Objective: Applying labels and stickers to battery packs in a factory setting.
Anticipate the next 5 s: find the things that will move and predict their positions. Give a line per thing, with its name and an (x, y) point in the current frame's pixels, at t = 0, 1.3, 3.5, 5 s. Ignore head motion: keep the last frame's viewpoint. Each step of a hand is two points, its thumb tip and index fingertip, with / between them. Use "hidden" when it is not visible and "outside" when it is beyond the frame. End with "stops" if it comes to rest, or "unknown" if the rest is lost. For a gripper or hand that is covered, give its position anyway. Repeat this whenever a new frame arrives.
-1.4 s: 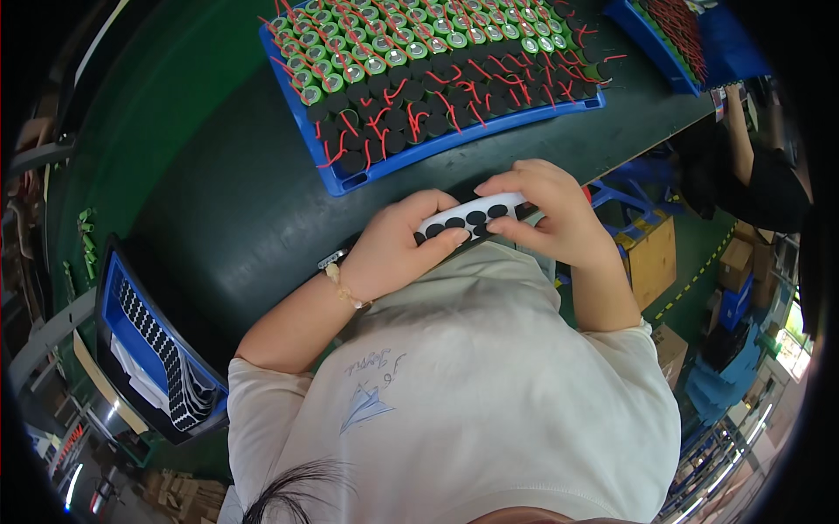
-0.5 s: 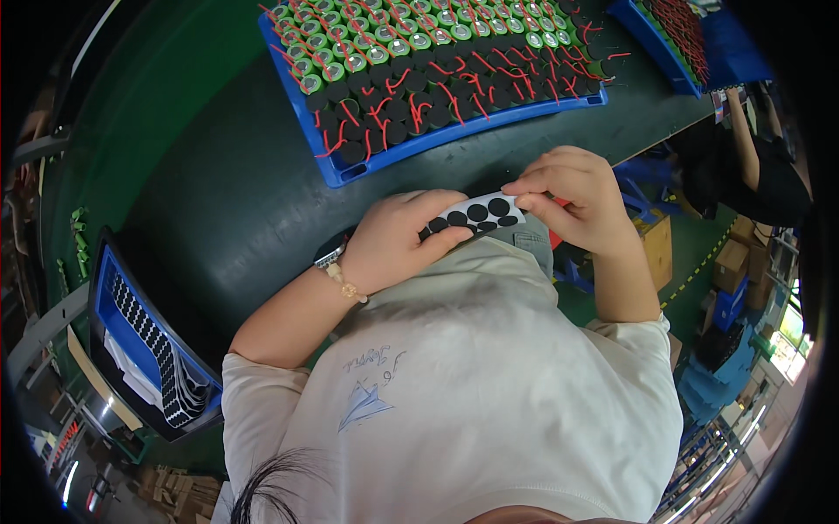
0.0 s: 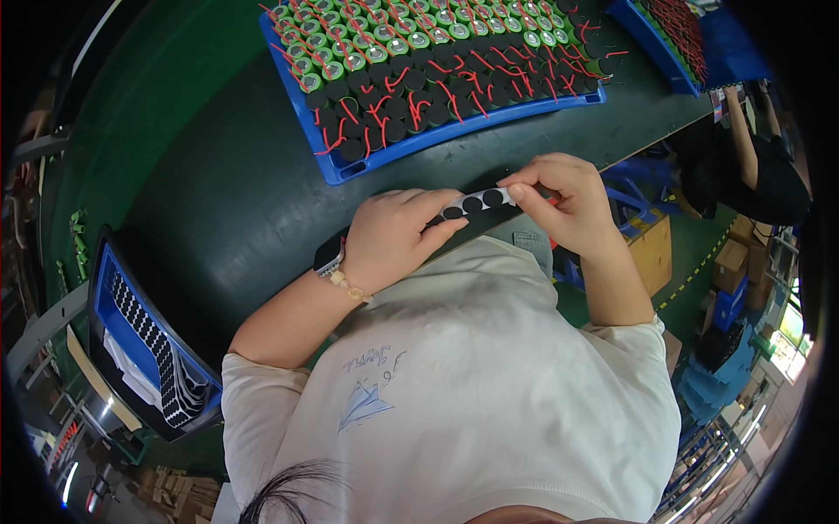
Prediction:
black round sticker: hidden (486, 197) hidden (592, 42)
left hand: (460, 225)/(458, 205) (454, 224)/(458, 201) (458, 212)/(464, 190) (451, 207)/(457, 188)
right hand: (514, 190)/(509, 187) (507, 201)/(502, 174) (552, 37)/outside (545, 109)/(584, 21)

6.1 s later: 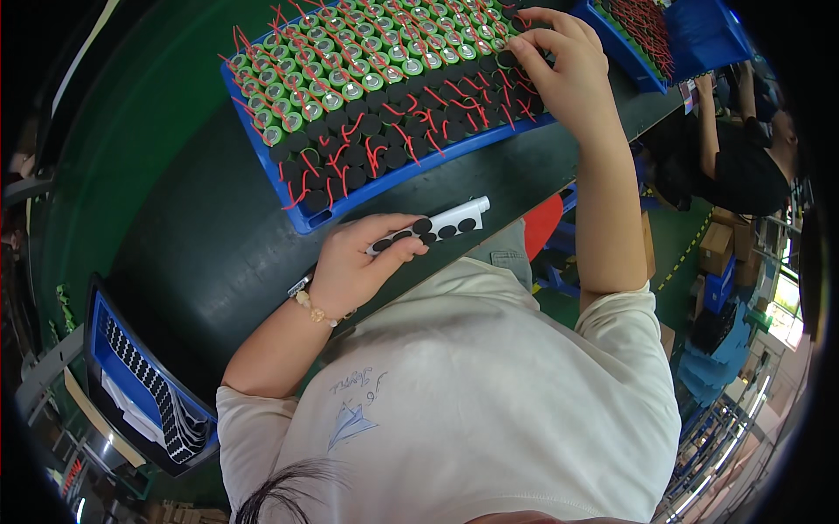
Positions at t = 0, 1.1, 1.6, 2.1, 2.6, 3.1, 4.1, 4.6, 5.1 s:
white backing strip with black round stickers: (430, 227) (434, 226) (431, 219) (414, 241) (447, 254) stops
left hand: (410, 245)/(418, 221) (415, 242)/(422, 219) (417, 239)/(411, 215) (425, 250)/(417, 232) (429, 262)/(433, 242) stops
right hand: (515, 45)/(523, 48) (523, 55)/(527, 52) (491, 119)/(487, 94) (434, 238)/(434, 228) (483, 234)/(495, 224) (551, 59)/(511, 11) (550, 42)/(523, 4) (538, 44)/(501, 13) (544, 38)/(520, 12)

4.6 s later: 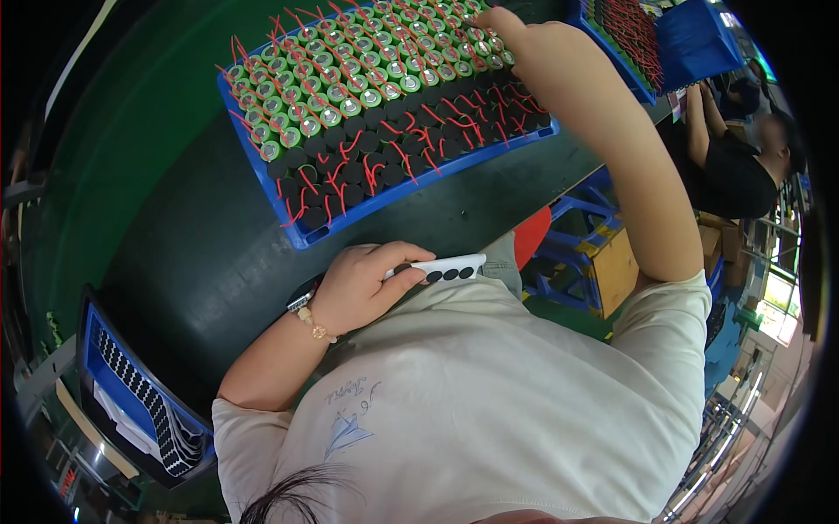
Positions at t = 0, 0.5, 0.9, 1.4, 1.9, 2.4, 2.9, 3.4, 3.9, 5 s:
white backing strip with black round stickers: (438, 270) (439, 269) (437, 269) (440, 268) (439, 269) (439, 268) (439, 266) (439, 266) (439, 264) (422, 233)
left hand: (413, 276)/(428, 259) (415, 276)/(429, 259) (413, 276)/(426, 260) (412, 274)/(426, 258) (412, 274)/(425, 257) (413, 274)/(427, 258) (412, 274)/(425, 258) (412, 275)/(426, 258) (409, 270)/(423, 253) (401, 243)/(409, 226)
right hand: (527, 61)/(492, 30) (533, 55)/(511, 29) (540, 57)/outside (548, 58)/(545, 28) (534, 56)/(538, 54) (538, 55)/(538, 54) (533, 55)/(534, 54) (524, 56)/(524, 51) (521, 46)/(508, 32) (499, 88)/(497, 81)

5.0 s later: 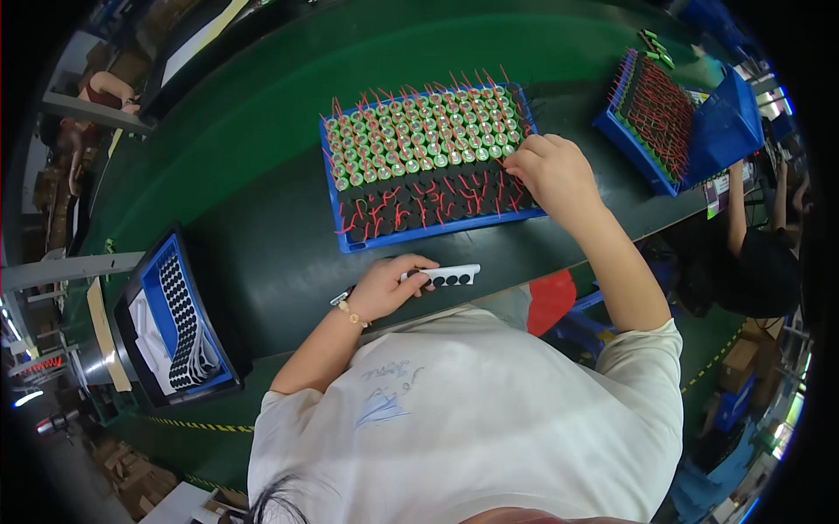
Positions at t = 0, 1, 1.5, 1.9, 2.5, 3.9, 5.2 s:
white backing strip with black round stickers: (442, 275) (443, 292) stops
left hand: (424, 278)/(434, 268) (430, 278)/(439, 277) (424, 289)/(436, 288) stops
right hand: (517, 171)/(516, 166) (535, 171)/(499, 148) (485, 153)/(464, 139) (481, 169)/(481, 165) (494, 166)/(475, 137) (489, 172)/(454, 155) (449, 174)/(432, 148)

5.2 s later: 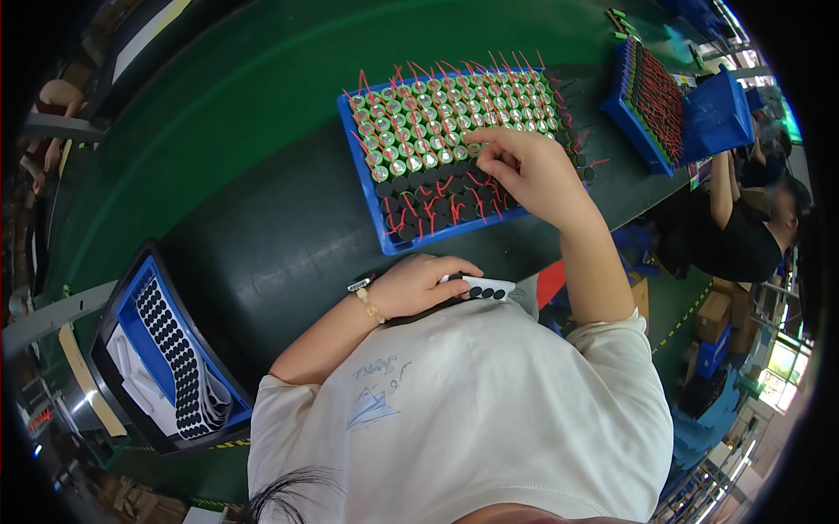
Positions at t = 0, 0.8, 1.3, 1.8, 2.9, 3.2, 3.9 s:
white backing strip with black round stickers: (477, 287) (478, 287) (479, 298) (237, 179) (279, 171) (279, 168) (282, 162)
left hand: (468, 288)/(478, 277) (464, 287)/(475, 276) (460, 288)/(470, 286) (204, 207)/(228, 191) (241, 187)/(265, 172) stops
right hand: (491, 162)/(474, 134) (489, 165)/(493, 160) (490, 189)/(475, 168) (436, 144)/(418, 136) (457, 147)/(448, 136) (466, 167)/(455, 163) (437, 176)/(419, 155)

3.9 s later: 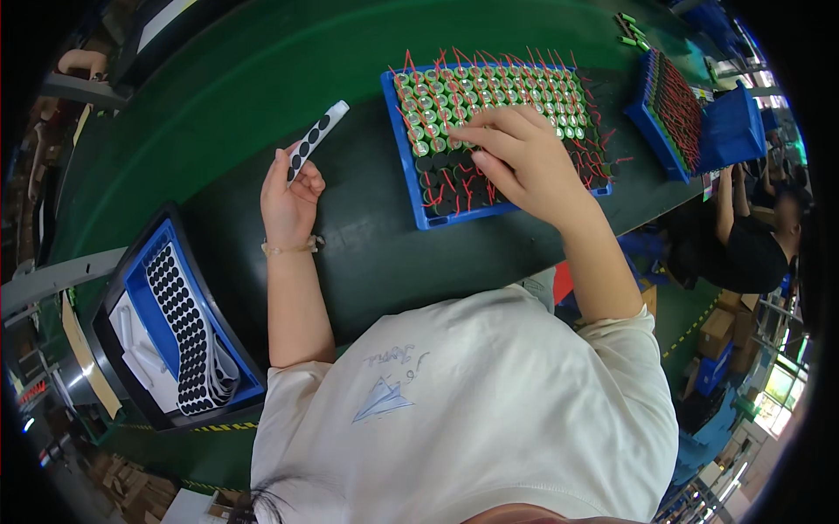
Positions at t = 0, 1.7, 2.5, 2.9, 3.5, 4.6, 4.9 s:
white backing strip with black round stickers: (316, 136) (319, 135) (325, 132) (368, 145) (341, 124) (322, 125) (343, 131)
left hand: (276, 152)/(302, 142) (279, 150)/(306, 140) (291, 146)/(312, 137) (335, 161)/(342, 148) (325, 157)/(320, 143) (306, 151)/(304, 143) (315, 153)/(316, 144)
right hand: (476, 158)/(460, 136) (476, 153)/(450, 144) (439, 161)/(437, 153) (419, 157)/(414, 148) (399, 131)/(404, 122) (428, 137)/(432, 133) (427, 135)/(423, 122)

